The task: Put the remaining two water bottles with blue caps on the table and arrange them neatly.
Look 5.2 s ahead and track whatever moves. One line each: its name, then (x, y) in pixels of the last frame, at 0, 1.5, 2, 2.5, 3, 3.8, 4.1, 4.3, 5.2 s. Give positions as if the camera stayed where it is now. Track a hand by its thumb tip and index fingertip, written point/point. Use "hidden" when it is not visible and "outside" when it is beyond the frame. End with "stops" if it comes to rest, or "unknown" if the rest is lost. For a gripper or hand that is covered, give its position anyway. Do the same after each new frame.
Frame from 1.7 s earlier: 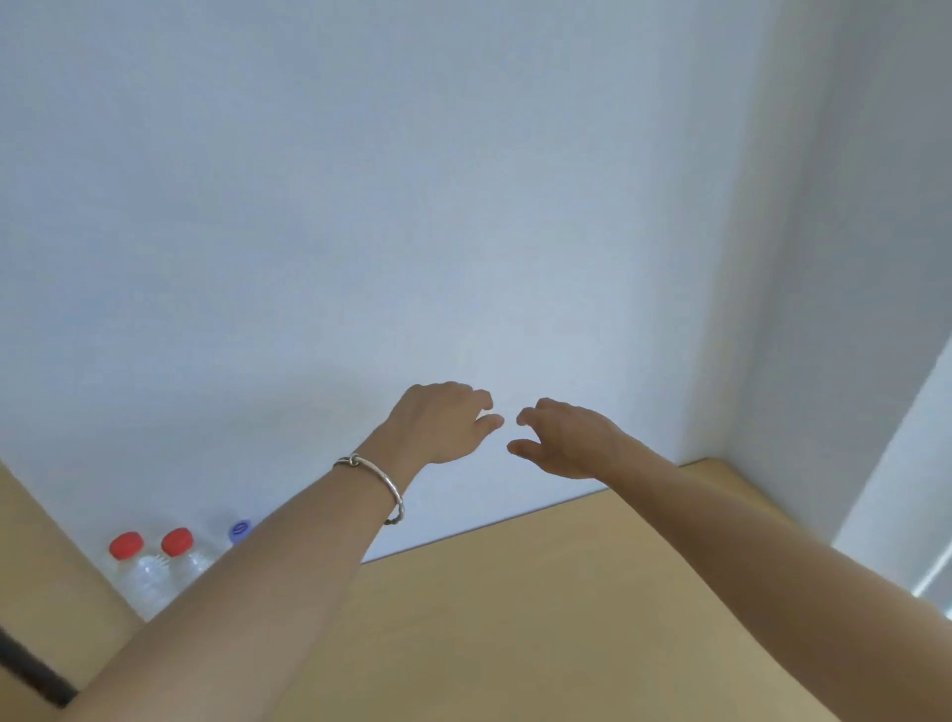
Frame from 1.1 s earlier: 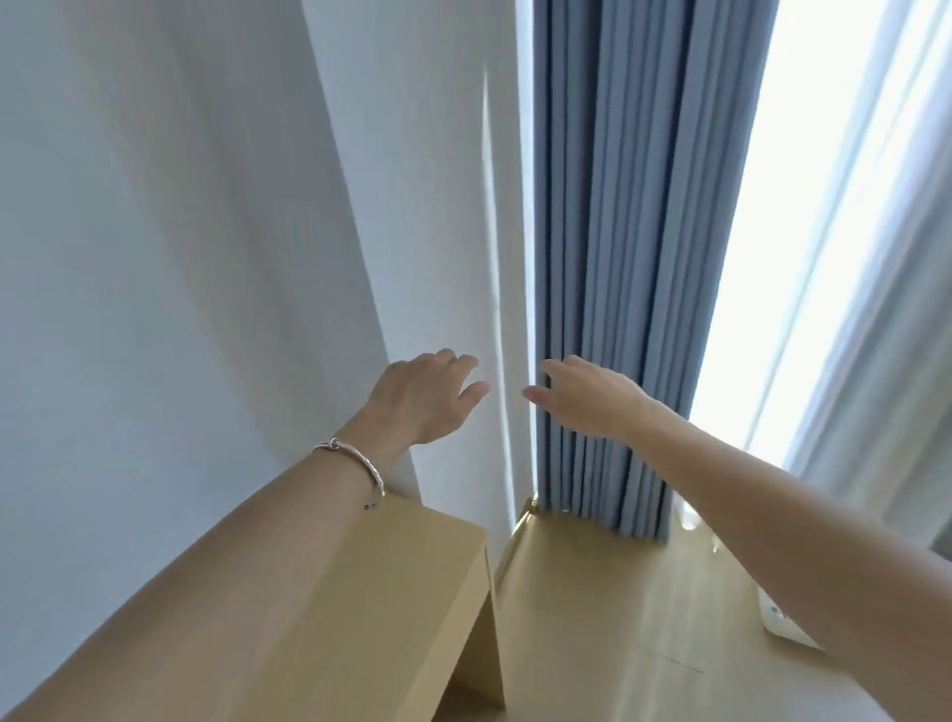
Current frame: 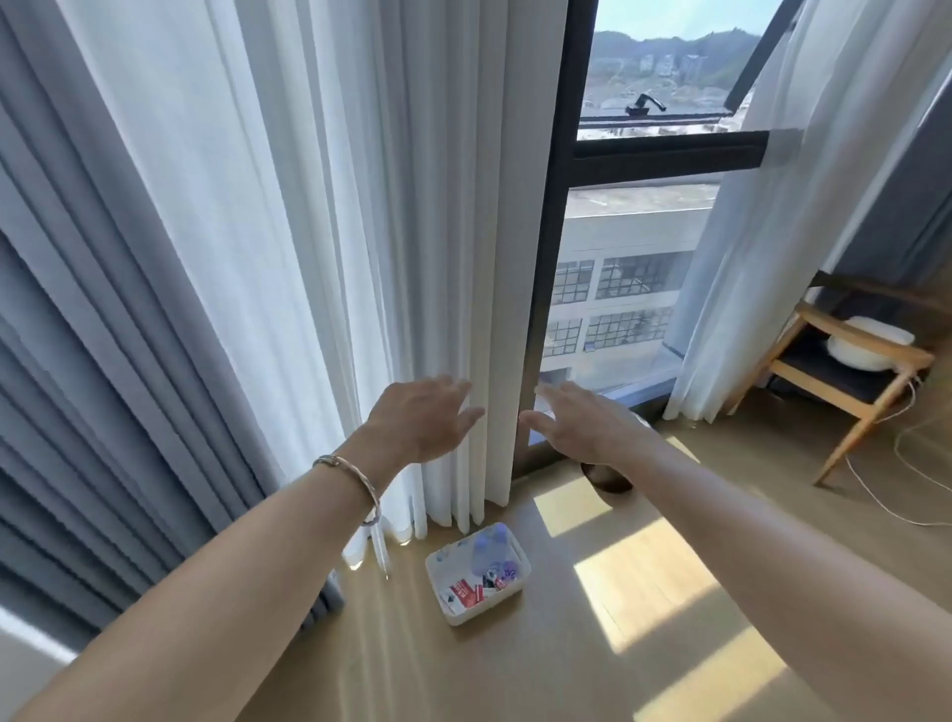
clear water bottle with blue cap: (482, 555) (482, 555) (482, 555) (482, 555) (482, 555) (478, 531) (461, 471) (445, 419) (430, 124)
clear water bottle with blue cap: (500, 546) (500, 546) (500, 546) (500, 546) (498, 545) (499, 523) (484, 465) (482, 419) (474, 116)
left hand: (483, 401)/(473, 377) (466, 391)/(460, 399) (463, 476)/(457, 482) (468, 528)/(464, 535) (481, 541)/(484, 533) (474, 516)/(474, 513) (459, 456)/(462, 453) (448, 391)/(447, 389) (428, 40)/(419, 54)
right hand: (521, 414)/(534, 383) (492, 394)/(496, 395) (493, 467)/(497, 470) (489, 521)/(491, 519) (495, 532)/(496, 526) (497, 507)/(499, 503) (484, 448)/(485, 444) (475, 392)/(470, 396) (449, 54)/(475, 59)

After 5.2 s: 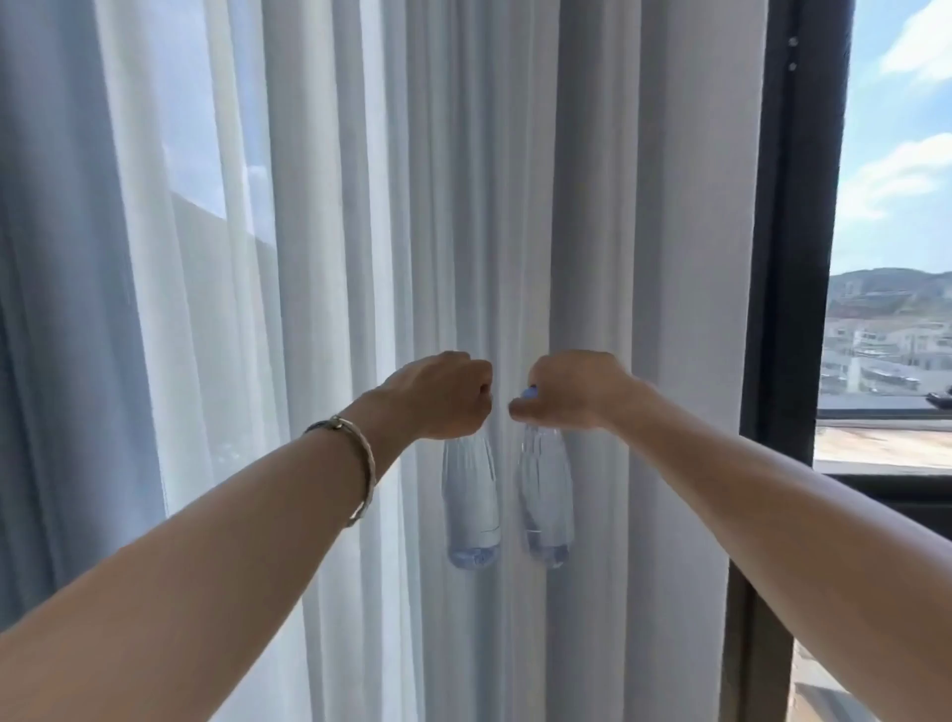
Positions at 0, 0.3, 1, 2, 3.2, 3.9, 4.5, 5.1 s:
clear water bottle with blue cap: (470, 494) (479, 485) (542, 541) outside hidden hidden hidden hidden
clear water bottle with blue cap: (546, 488) (548, 478) (609, 551) outside hidden hidden hidden hidden
left hand: (483, 385)/(476, 397) (499, 376)/(486, 393) (553, 435)/(538, 445) (397, 620)/(366, 630) unknown
right hand: (516, 400)/(554, 408) (525, 385)/(569, 394) (577, 469)/(617, 475) (498, 580)/(588, 595) unknown

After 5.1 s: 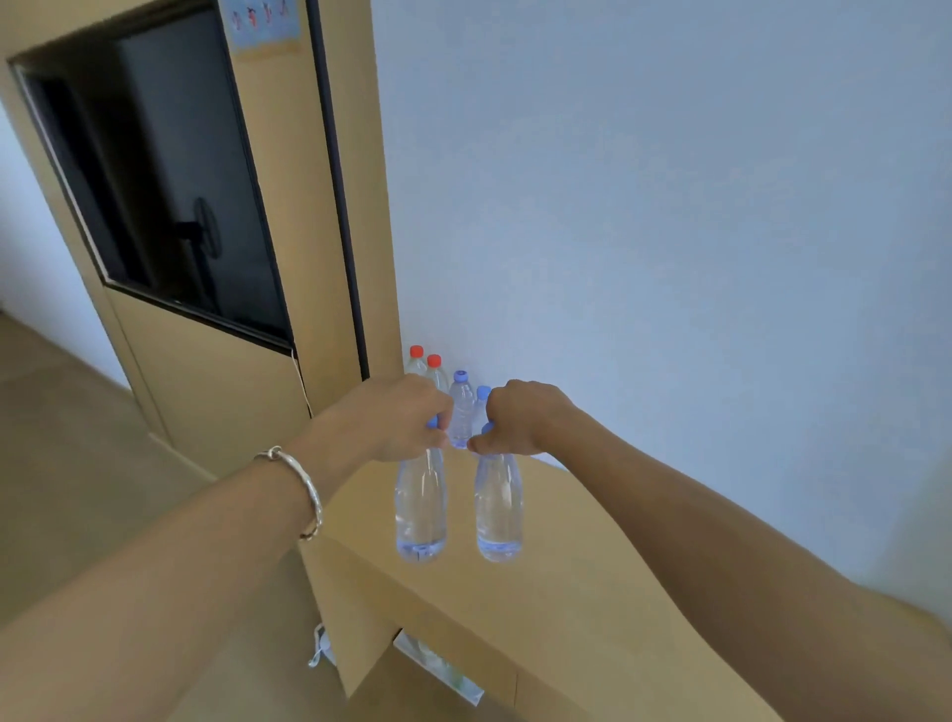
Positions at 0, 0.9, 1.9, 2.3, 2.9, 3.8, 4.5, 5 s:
clear water bottle with blue cap: (421, 496) (460, 434) (502, 430) stops
clear water bottle with blue cap: (498, 499) (511, 439) (544, 445) (526, 441) (522, 436) (517, 429) stops
left hand: (446, 435)/(437, 430) (481, 393)/(478, 389) (514, 402)/(518, 399) (510, 403)/(515, 406) (511, 402)/(517, 403) (492, 376)/(496, 370) (437, 371)/(439, 363) (439, 370)/(441, 363)
right hand: (472, 438)/(506, 430) (504, 399)/(527, 390) (541, 413)/(556, 417) (528, 413)/(539, 418) (521, 416)/(534, 412) (523, 414)/(528, 401) (519, 406)/(525, 400) (504, 394)/(512, 398)

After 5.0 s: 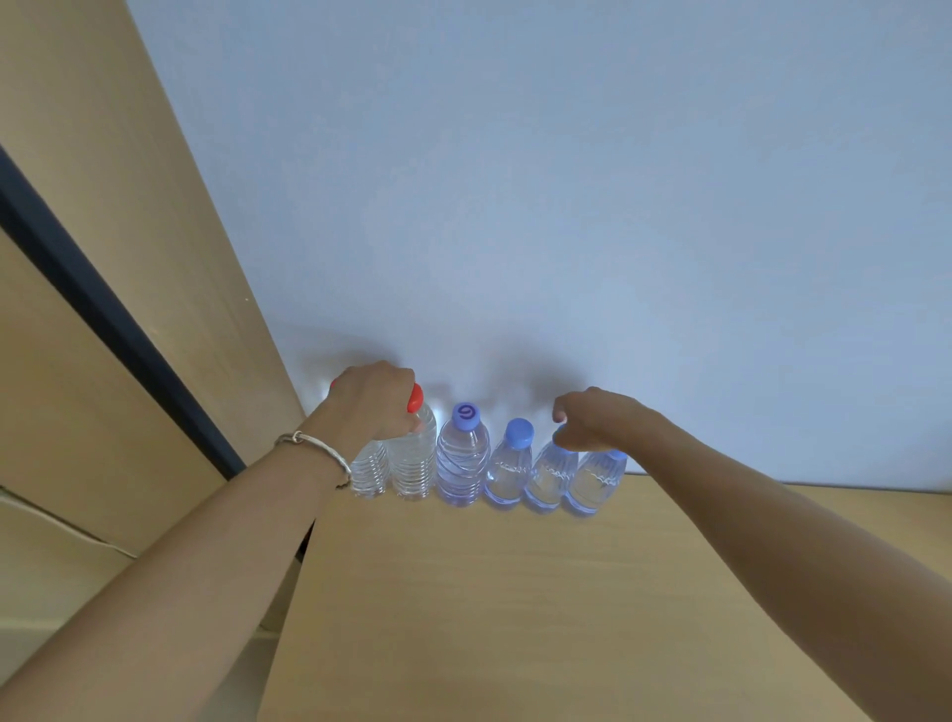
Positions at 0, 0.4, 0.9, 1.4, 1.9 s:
left hand: (413, 414)/(401, 390) (440, 406)/(437, 368) (465, 407)/(466, 413) (463, 409)/(465, 412) (472, 416)/(481, 400)
right hand: (569, 432)/(566, 422) (566, 438)/(563, 428) (552, 441)/(552, 420) (511, 436)/(509, 421) (510, 439)/(508, 424)

